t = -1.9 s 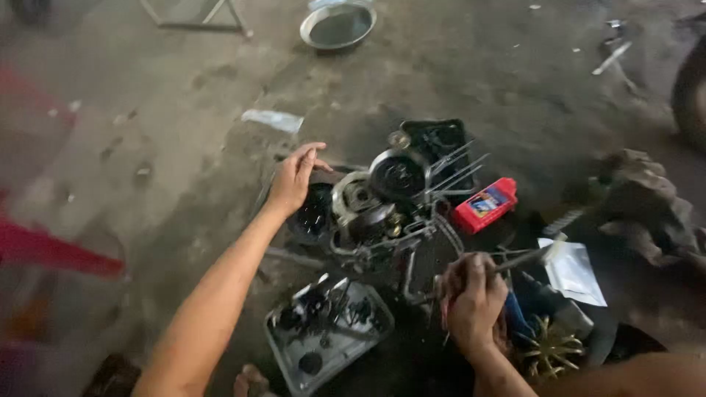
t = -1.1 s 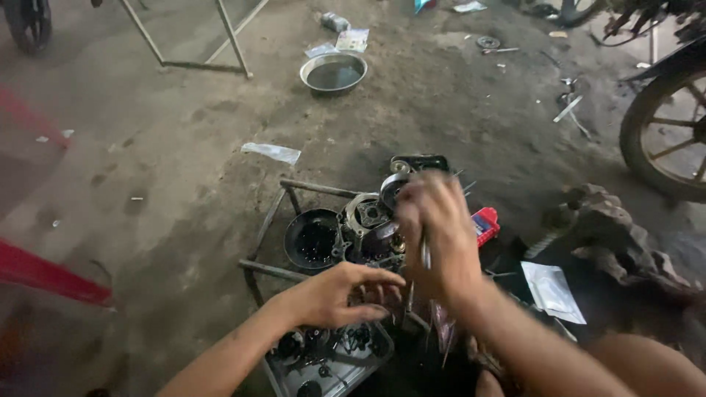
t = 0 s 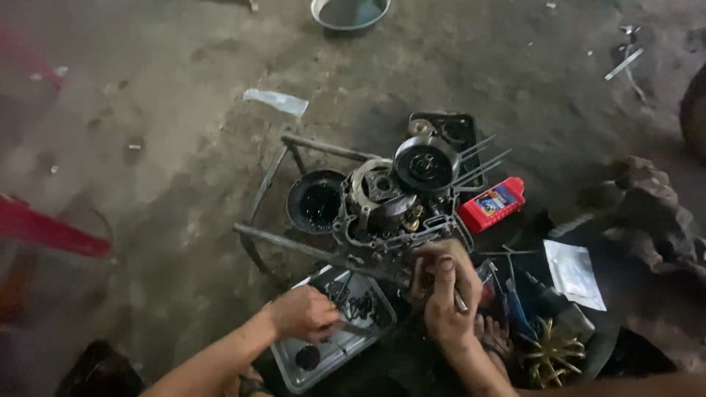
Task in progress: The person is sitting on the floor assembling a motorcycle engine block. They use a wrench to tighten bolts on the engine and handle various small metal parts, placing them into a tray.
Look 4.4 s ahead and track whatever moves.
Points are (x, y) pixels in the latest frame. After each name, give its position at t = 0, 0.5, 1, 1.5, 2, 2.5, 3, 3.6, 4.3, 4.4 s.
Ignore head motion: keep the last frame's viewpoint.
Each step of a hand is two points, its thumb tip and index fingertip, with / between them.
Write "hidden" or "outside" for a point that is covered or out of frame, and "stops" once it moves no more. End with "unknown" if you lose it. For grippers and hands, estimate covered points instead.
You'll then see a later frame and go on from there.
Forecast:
metal T-handle socket wrench: (450, 296) (467, 297) (381, 324) (377, 330) (373, 331) (392, 325) (387, 309) (378, 321) (459, 233) (457, 224)
small metal bolt: hidden hidden hidden hidden hidden hidden hidden (360, 319) (392, 265) (395, 260)
left hand: (335, 329)/(322, 321) (314, 312)/(314, 309) (330, 313)/(329, 307) (327, 320)/(328, 311) (325, 318)/(322, 315) (342, 317)/(342, 310) (368, 318)/(365, 317) (359, 330)/(361, 322) (393, 266)/(389, 255) (394, 264)/(390, 251)
right hand: (446, 252)/(419, 250) (502, 259)/(459, 251) (390, 307)/(397, 304) (400, 322)/(399, 323) (399, 320)/(397, 322) (396, 318)/(396, 318) (389, 315)/(391, 316) (366, 326)/(362, 319) (451, 233)/(452, 216) (450, 223)/(449, 203)

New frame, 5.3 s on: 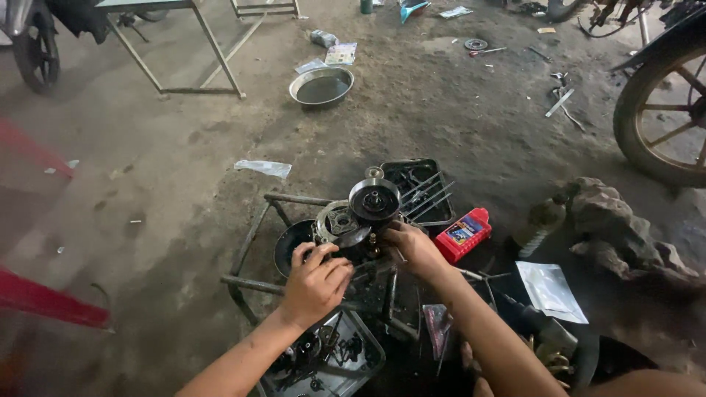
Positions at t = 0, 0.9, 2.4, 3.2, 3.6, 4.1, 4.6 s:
metal T-handle socket wrench: (393, 245) (387, 251) (377, 213) (359, 211) (353, 212) (349, 214) (345, 215)
left hand: (349, 272)/(348, 267) (350, 259)/(346, 253) (357, 258)/(353, 254) (352, 259)/(346, 256) stops
right hand: (388, 249)/(382, 238) (388, 249)/(385, 224) (355, 149)/(351, 187) (345, 154)/(354, 196) (335, 162)/(348, 201) (324, 203)/(333, 207) (341, 213)/(347, 207)

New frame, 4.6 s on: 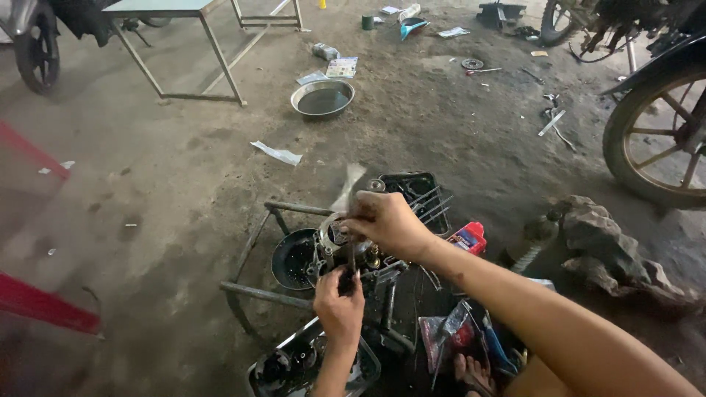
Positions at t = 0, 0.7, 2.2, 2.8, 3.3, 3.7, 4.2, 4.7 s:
left hand: (356, 273)/(344, 268) (358, 272)/(343, 268) (358, 259)/(353, 251) (362, 258)/(358, 237) (356, 256)/(359, 243) (355, 251)/(355, 240) (359, 258)/(358, 241) (361, 260)/(361, 242)

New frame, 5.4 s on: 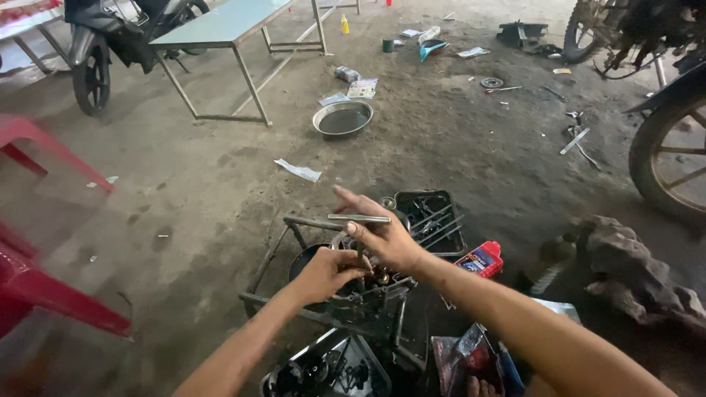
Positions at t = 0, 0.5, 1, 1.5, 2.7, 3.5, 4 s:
metal T-handle socket wrench: (360, 245) (360, 245) (376, 222) (397, 228) stops
left hand: (363, 273)/(368, 268) (364, 274)/(367, 271) (386, 253)/(383, 244) (404, 252)/(396, 245) (402, 250)/(400, 240) (391, 244)/(384, 215) (418, 212)/(401, 201)
right hand: (347, 230)/(337, 191) (337, 217)/(320, 197) (365, 218)/(370, 220) (395, 227)/(391, 225) (392, 229)/(393, 225) (394, 225)/(387, 223) (378, 246)/(378, 239)

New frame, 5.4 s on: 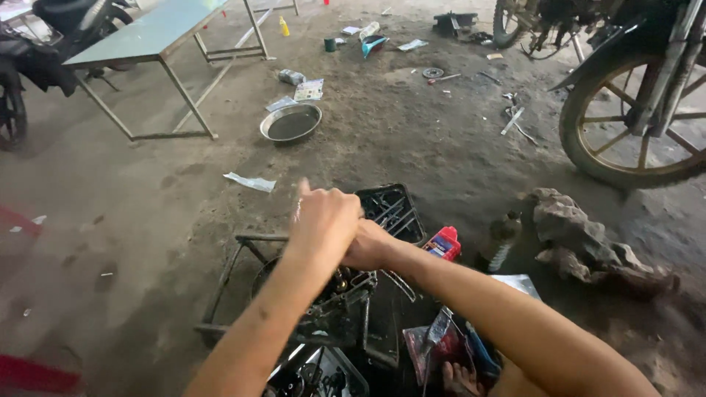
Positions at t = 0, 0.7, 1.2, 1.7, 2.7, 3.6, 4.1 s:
metal T-handle socket wrench: hidden hidden hidden (341, 227) (340, 232) (369, 239) (334, 248)
left hand: (349, 216)/(348, 223) (371, 211)/(374, 208) (364, 220)/(361, 224) (367, 219)/(368, 219) (327, 197)/(338, 195) (328, 311)/(298, 267) (334, 307)/(287, 278)
right hand: (325, 254)/(322, 240) (335, 236)/(324, 214) (324, 250)/(323, 238) (322, 250)/(320, 234) (356, 219)/(369, 187) (393, 216)/(379, 211) (316, 226)/(319, 220)

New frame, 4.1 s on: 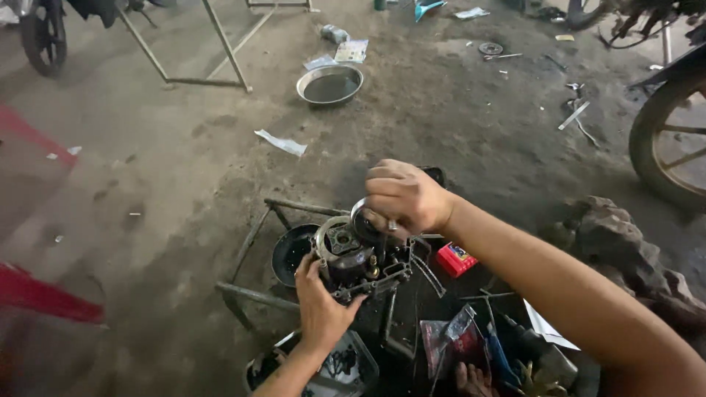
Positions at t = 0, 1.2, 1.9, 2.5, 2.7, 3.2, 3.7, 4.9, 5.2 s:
metal T-handle socket wrench: (385, 240) (387, 252) (389, 239) (387, 239) (389, 241) (383, 243) (350, 246) (348, 265) (349, 274)
left hand: (365, 296)/(320, 259) (369, 273)/(332, 272) (370, 272)/(333, 272) (370, 272)/(334, 272) (370, 271)/(333, 271) (371, 295)/(335, 267) (356, 285)/(331, 262) (363, 277)/(333, 268) (365, 279)/(331, 269)
right hand: (368, 213)/(372, 207) (374, 192)/(384, 200) (377, 212)/(395, 204) (358, 203)/(383, 207) (356, 200)/(381, 206) (352, 203)/(383, 206) (321, 204)/(345, 211) (297, 204)/(330, 222) (301, 201)/(329, 222)

